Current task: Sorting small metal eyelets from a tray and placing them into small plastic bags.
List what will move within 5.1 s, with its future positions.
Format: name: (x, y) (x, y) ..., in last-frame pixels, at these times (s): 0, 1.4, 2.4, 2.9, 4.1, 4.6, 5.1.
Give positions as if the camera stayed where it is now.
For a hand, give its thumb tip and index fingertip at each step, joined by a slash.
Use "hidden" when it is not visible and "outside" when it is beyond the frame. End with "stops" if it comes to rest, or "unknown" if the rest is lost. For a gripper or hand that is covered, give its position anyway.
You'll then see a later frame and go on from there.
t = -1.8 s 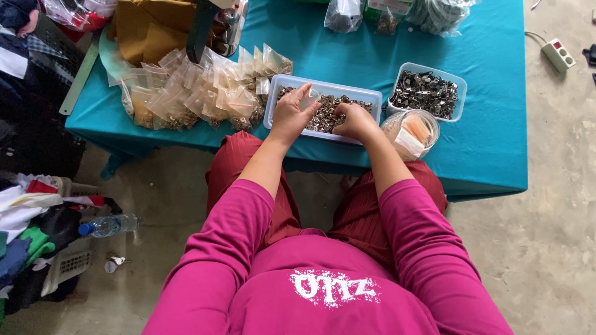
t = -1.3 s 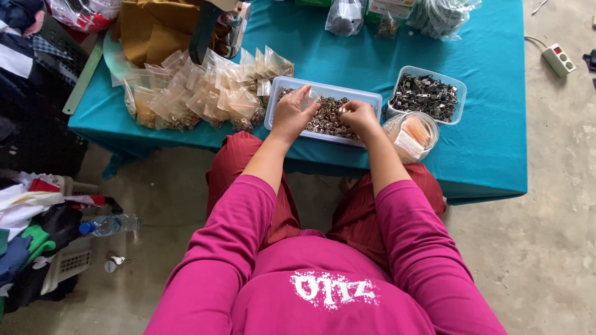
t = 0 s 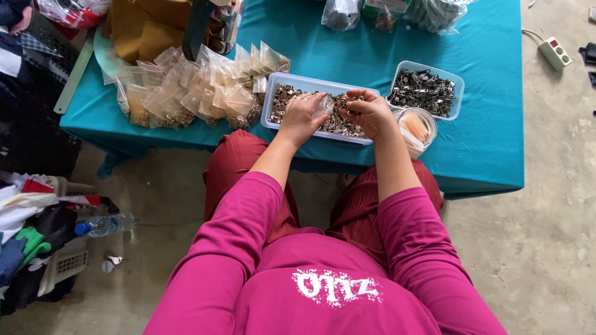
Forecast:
right hand: (346, 105)/(348, 92) (360, 99)/(351, 93) (338, 130)/(335, 115) (348, 119)/(342, 113) (348, 105)/(347, 91) (342, 108)/(342, 96) (343, 104)/(342, 94)

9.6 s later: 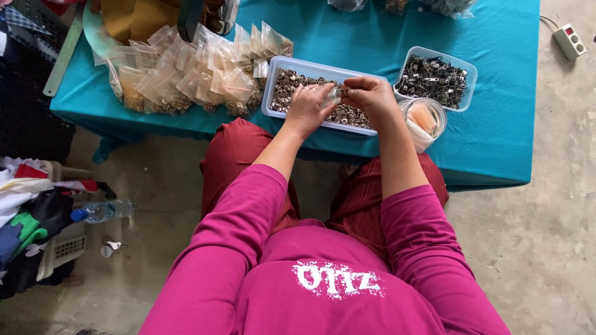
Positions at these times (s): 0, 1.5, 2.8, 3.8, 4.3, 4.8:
small clear plastic zip bag: (332, 96) (332, 96) (332, 96) (331, 96) (320, 81) (327, 91)
left hand: (337, 105)/(333, 84) (337, 105)/(333, 84) (337, 105)/(333, 85) (337, 106)/(334, 85) (312, 72)/(321, 56) (331, 82)/(340, 72)
right hand: (347, 93)/(345, 80) (349, 94)/(345, 79) (347, 90)/(339, 75) (345, 91)/(337, 67) (345, 78)/(339, 72) (337, 81)/(340, 81)

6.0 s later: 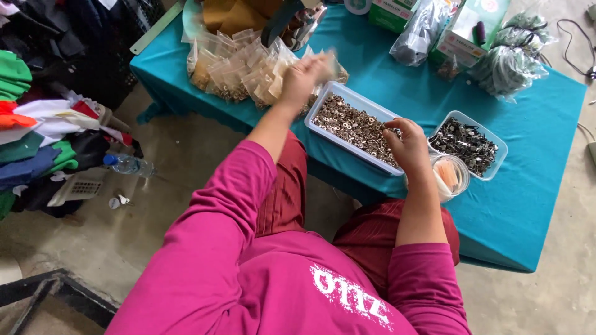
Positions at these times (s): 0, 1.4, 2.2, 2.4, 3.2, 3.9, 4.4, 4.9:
small clear plastic zip bag: hidden hidden (466, 176) (467, 176) (374, 207) (362, 200) (339, 215) (339, 236)
left hand: (322, 63)/(327, 57) (319, 125)/(328, 105) (319, 136)/(329, 120) (318, 135)/(329, 120) (368, 219)/(383, 177) (358, 196)/(357, 199) (350, 209)/(353, 212) (347, 231)/(348, 237)
right hand: (385, 133)/(384, 126) (451, 175)/(460, 177) (465, 176)/(465, 179) (466, 178)/(465, 183) (396, 208)/(401, 207) (368, 210)/(369, 200) (354, 218)/(351, 206) (345, 241)/(336, 230)

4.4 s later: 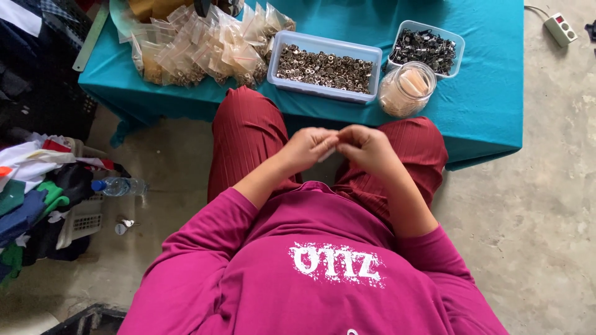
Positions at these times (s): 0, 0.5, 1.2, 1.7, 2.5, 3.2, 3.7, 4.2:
small clear plastic zip bag: (329, 151) (335, 171) (320, 150) (285, 59) (308, 45) (312, 45) (317, 58) (323, 64)
handful of metal eyelets: hidden hidden hidden hidden hidden hidden (349, 72) (355, 59)
left hand: (337, 140)/(341, 143) (341, 161)/(344, 169) (331, 151)/(336, 146) (285, 50)/(283, 38) (319, 42)/(308, 25) (321, 54)/(314, 33) (324, 64)/(319, 42) (328, 73)/(326, 51)
right hand: (343, 148)/(337, 139) (342, 173)/(332, 167) (333, 143)/(330, 146) (293, 66)/(283, 60) (329, 90)/(330, 62) (340, 70)/(339, 59) (348, 59)/(345, 57) (352, 46)/(351, 43)

